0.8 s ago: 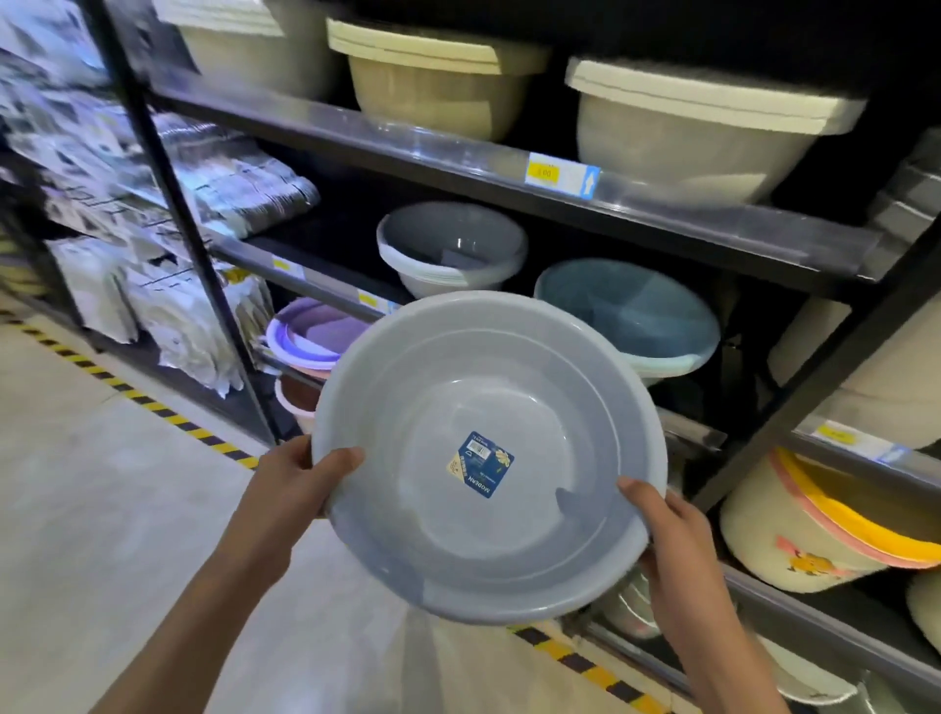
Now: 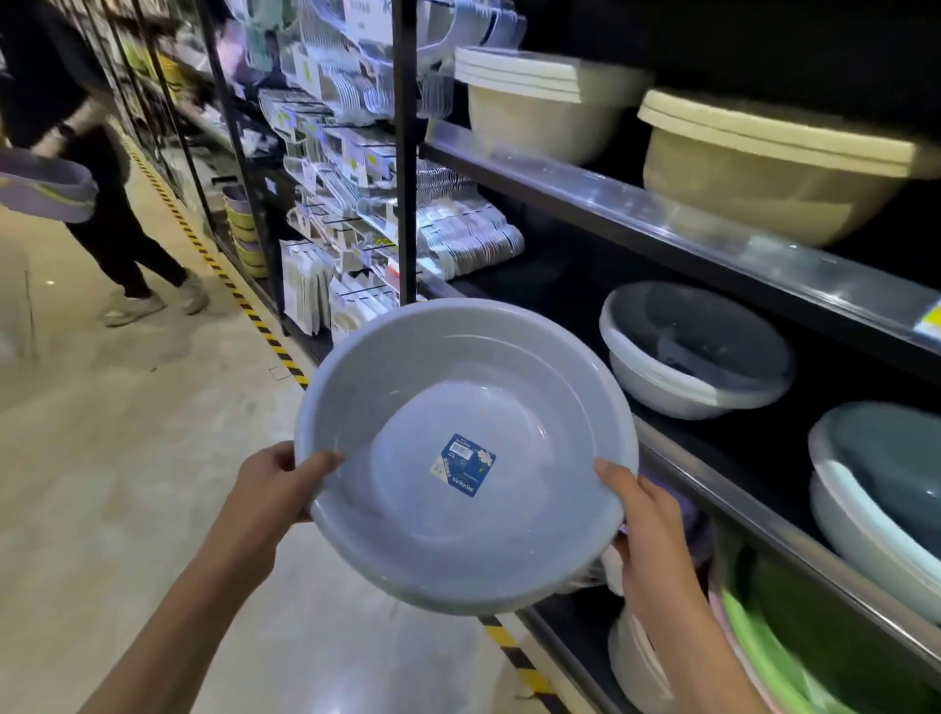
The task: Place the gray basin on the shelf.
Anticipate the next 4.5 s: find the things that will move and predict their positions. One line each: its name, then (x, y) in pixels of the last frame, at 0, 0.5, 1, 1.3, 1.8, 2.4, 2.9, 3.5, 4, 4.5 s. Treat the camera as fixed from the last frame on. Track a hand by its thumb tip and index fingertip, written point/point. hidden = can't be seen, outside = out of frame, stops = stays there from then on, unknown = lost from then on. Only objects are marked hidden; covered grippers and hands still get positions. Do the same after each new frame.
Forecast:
gray plastic basin stack with blue label: (466, 453) (471, 330) (470, 270) (485, 260) (503, 260) (514, 273) (514, 274) (513, 271) (514, 266) (515, 263)
left hand: (339, 454)/(345, 457) (387, 332)/(386, 330) (401, 260)/(408, 258) (426, 239)/(433, 243) (457, 233)/(462, 242) (475, 252)/(476, 259) (474, 246)/(474, 256) (469, 245)/(473, 251) (474, 246)/(478, 256) (477, 251)/(472, 254)
right hand: (598, 466)/(586, 467) (552, 341)/(555, 337) (531, 300)/(532, 292) (539, 286)/(539, 284) (559, 278)/(560, 277) (567, 283)/(571, 278) (567, 280)/(592, 295) (557, 294)/(552, 306) (554, 287)/(542, 295) (529, 280)/(568, 308)

